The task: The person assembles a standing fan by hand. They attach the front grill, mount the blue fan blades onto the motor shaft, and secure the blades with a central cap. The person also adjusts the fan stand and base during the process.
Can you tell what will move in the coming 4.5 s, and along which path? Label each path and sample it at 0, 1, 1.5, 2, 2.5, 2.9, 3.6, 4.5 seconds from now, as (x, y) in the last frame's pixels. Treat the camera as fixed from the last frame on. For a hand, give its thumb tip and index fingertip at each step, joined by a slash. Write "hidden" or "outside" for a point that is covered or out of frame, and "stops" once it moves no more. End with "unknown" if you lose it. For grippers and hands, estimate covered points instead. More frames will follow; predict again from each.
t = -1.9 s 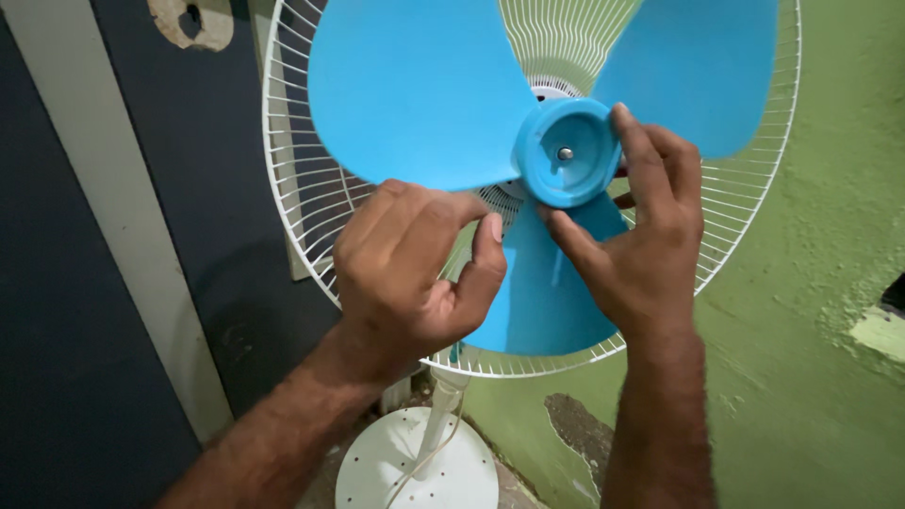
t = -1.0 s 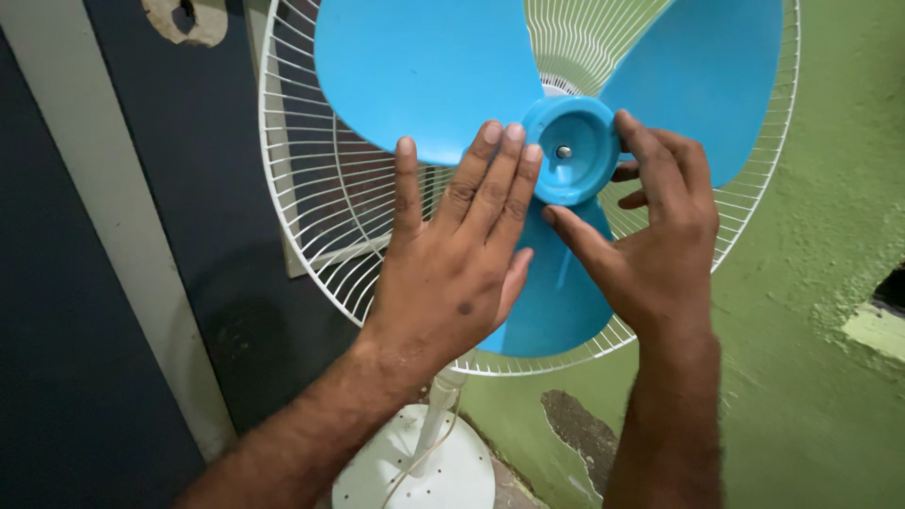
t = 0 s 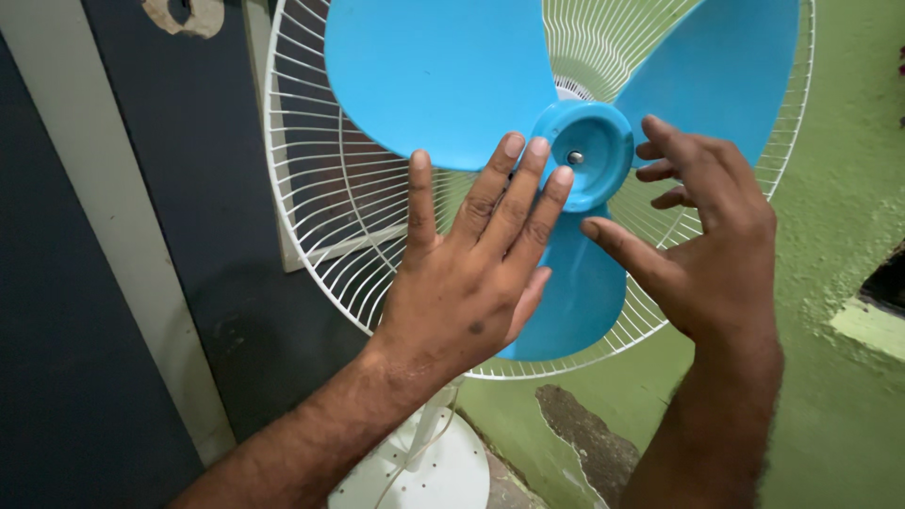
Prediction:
blue three-blade fan propeller: (577, 156) (530, 292) stops
left hand: (547, 273)/(560, 177) (444, 474)/(459, 426) (326, 504)/(333, 482) (379, 502)/(367, 457) (387, 493)/(375, 451) stops
right hand: (587, 229)/(647, 120) (487, 400)/(480, 378) (456, 490)/(433, 454) (407, 499)/(413, 449) (404, 498)/(418, 452) (408, 499)/(422, 454) stops

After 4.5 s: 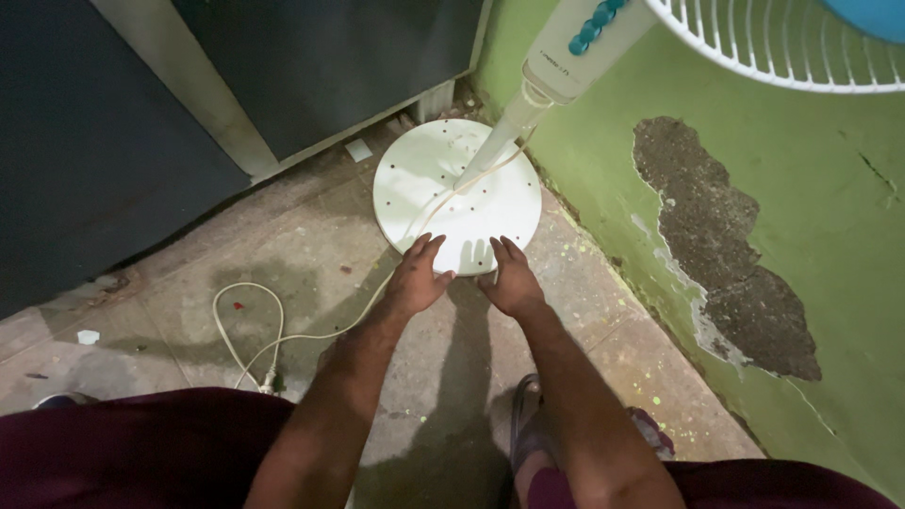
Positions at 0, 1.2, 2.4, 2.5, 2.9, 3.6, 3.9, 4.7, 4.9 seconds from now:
left hand: (453, 274)/(440, 235) (439, 275)/(428, 238) (435, 281)/(425, 242) (436, 282)/(424, 242) (438, 283)/(426, 244) (440, 284)/(429, 246) (439, 284)/(429, 245) (458, 275)/(452, 232) (461, 280)/(459, 235)
right hand: (480, 284)/(496, 240) (477, 276)/(489, 239) (478, 278)/(484, 250) (480, 279)/(486, 252) (481, 280)/(488, 253) (483, 282)/(490, 255) (483, 282)/(491, 254) (501, 283)/(507, 254) (506, 286)/(512, 257)

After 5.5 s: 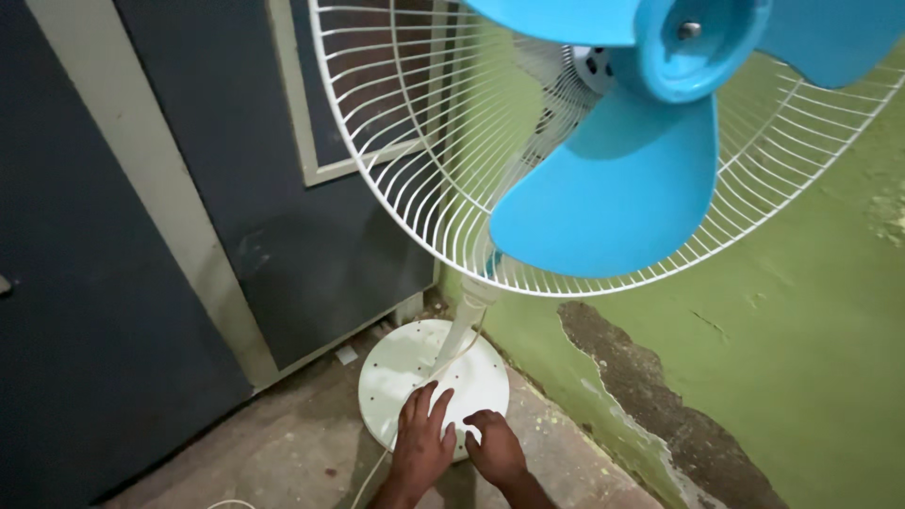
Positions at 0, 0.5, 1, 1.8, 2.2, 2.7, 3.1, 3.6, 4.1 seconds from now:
white pedestal fan stand with rear grill: (488, 266) (488, 266) (488, 266) (513, 307) (506, 305) (497, 285) (497, 270) stops
left hand: (451, 426)/(448, 389) (493, 409)/(492, 384) (474, 381)/(468, 355) (548, 295)/(524, 268) (530, 279)/(515, 252) (529, 274)/(495, 244) (529, 252)/(495, 233) (519, 275)/(501, 215) (491, 286)/(522, 248)
right hand: (469, 438)/(465, 423) (464, 427)/(469, 413) (470, 421)/(466, 408) (550, 339)/(559, 322) (537, 312)/(531, 292) (516, 297)/(526, 277) (514, 291)/(530, 269) (489, 331)/(528, 267) (496, 326)/(526, 265)

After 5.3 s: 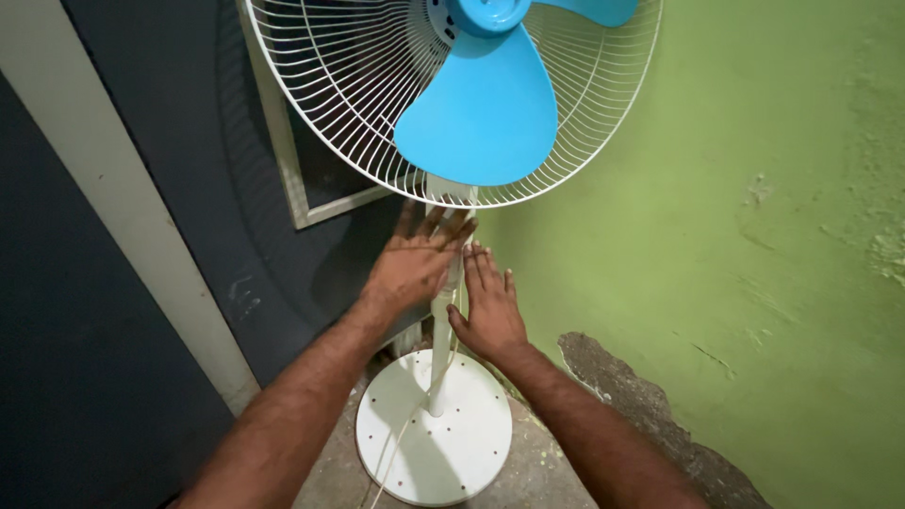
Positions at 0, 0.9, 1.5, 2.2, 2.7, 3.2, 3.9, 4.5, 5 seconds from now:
left hand: (443, 266)/(473, 220) (484, 341)/(520, 318) (493, 400)/(507, 383) outside outside outside outside outside outside
right hand: (451, 310)/(471, 250) (538, 362)/(548, 310) outside outside outside outside outside outside outside

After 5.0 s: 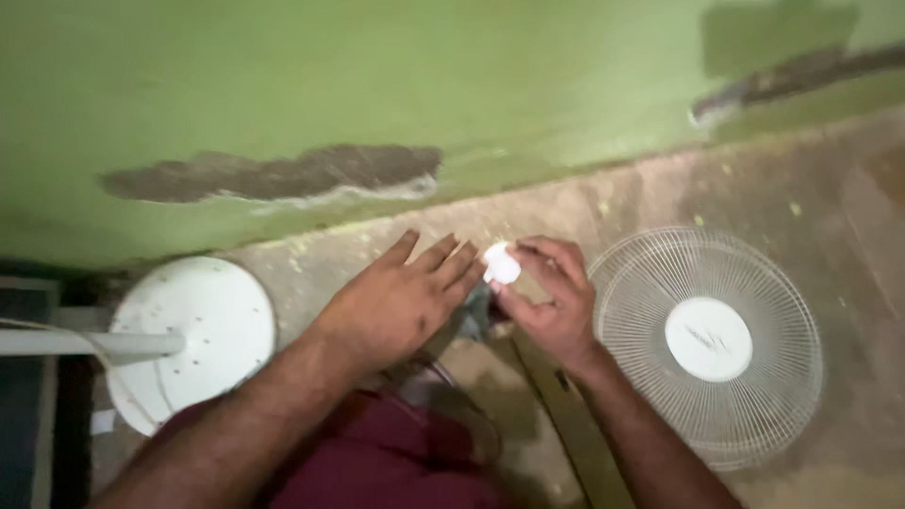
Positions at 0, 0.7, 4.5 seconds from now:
white blade locking cap: (501, 263) outside hidden
left hand: (439, 305)/(476, 256) outside unknown
right hand: (495, 284)/(511, 249) outside unknown

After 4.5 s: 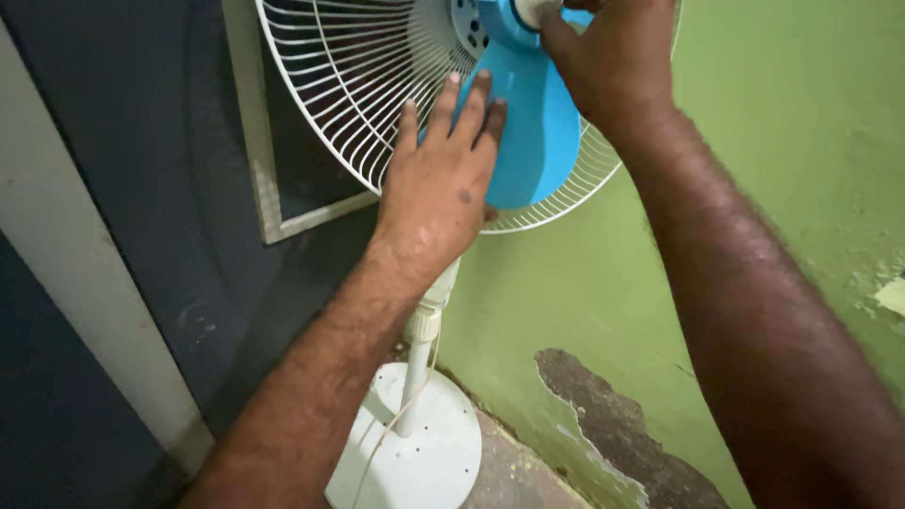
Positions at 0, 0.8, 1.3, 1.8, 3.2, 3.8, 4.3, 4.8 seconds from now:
blue three-blade fan propeller: (526, 28) (526, 4) (530, 15) outside outside outside outside outside
white blade locking cap: hidden outside (533, 9) outside outside outside outside outside
left hand: (487, 201)/(496, 100) (485, 229)/(524, 151) (491, 240)/(534, 169) (492, 229)/(539, 165) (504, 83)/outside (514, 49)/outside (509, 40)/outside (512, 47)/outside

